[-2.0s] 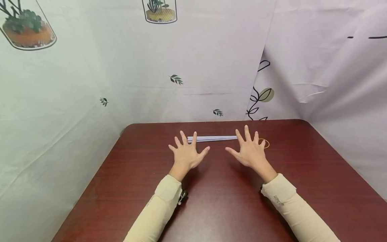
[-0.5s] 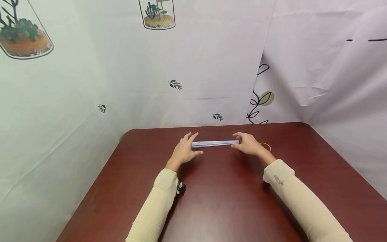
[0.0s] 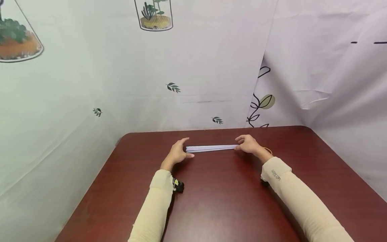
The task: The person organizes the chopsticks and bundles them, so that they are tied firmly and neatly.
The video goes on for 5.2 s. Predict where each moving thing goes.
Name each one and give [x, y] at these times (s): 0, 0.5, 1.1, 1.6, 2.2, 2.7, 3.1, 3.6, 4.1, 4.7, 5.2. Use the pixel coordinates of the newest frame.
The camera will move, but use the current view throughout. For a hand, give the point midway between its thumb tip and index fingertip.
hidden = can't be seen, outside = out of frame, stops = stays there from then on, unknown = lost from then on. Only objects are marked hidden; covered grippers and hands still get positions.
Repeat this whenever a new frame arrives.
right hand: [234, 145] [233, 147] [234, 150] [234, 151] [234, 153] [234, 154] [234, 154] [234, 153] [233, 152] [235, 152] [235, 147]

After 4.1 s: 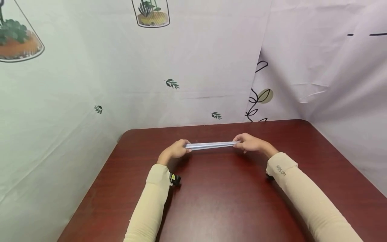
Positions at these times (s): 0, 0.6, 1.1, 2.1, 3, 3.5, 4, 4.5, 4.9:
bunch of pale blue chopsticks: [212, 145] [212, 145] [214, 141] [217, 139] stops
left hand: [188, 149] [191, 148] [193, 144] [196, 143] [197, 142] [197, 143] [196, 141] [205, 138] [201, 138]
right hand: [232, 147] [234, 147] [234, 142] stops

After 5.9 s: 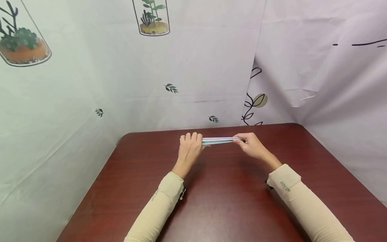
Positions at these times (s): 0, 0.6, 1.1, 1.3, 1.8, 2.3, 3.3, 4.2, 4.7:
left hand: [201, 142] [196, 140] [196, 139] [198, 138] [202, 137] [200, 136] [198, 135] stops
right hand: [231, 142] [230, 140] [229, 139] [228, 139] [230, 138] [228, 137] [241, 131] [262, 148] [260, 145]

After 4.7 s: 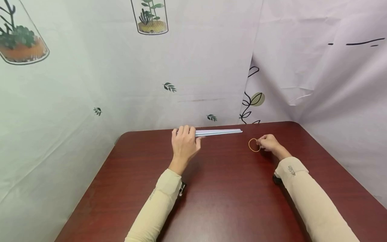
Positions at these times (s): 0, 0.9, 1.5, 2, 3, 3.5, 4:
yellow rubber band: [255, 145] [251, 130] [242, 129] [232, 130] [232, 130] [233, 128] [238, 125]
right hand: [257, 143] [247, 127] [234, 127] [226, 129] [226, 128] [228, 127] [234, 121]

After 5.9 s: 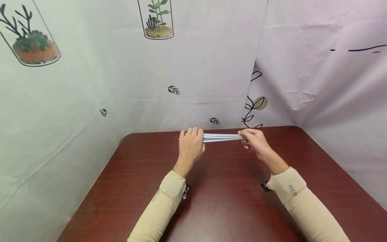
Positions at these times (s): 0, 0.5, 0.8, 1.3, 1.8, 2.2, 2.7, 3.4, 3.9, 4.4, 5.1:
yellow rubber band: [240, 135] [239, 138] hidden hidden hidden [241, 134] [239, 135] [236, 138] [234, 139] [236, 143] [237, 140]
left hand: [196, 137] [198, 138] [199, 136] [202, 138] [207, 139] [205, 138] [202, 133] [199, 135] [197, 137] [199, 137] [201, 136]
right hand: [237, 134] [235, 136] [237, 133] [240, 133] [240, 133] [241, 131] [240, 131] [231, 150] [230, 148] [232, 140] [231, 137]

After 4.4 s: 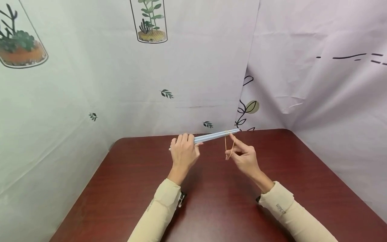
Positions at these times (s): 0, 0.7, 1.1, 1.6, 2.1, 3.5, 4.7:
yellow rubber band: [229, 147] [231, 144] [229, 145] [236, 141] [239, 135] [230, 141] [223, 140]
left hand: [192, 141] [195, 140] [194, 141] [193, 141] [197, 140] [199, 143] [203, 142]
right hand: [226, 144] [224, 141] [222, 150] [235, 136] [239, 127] [223, 143] [217, 143]

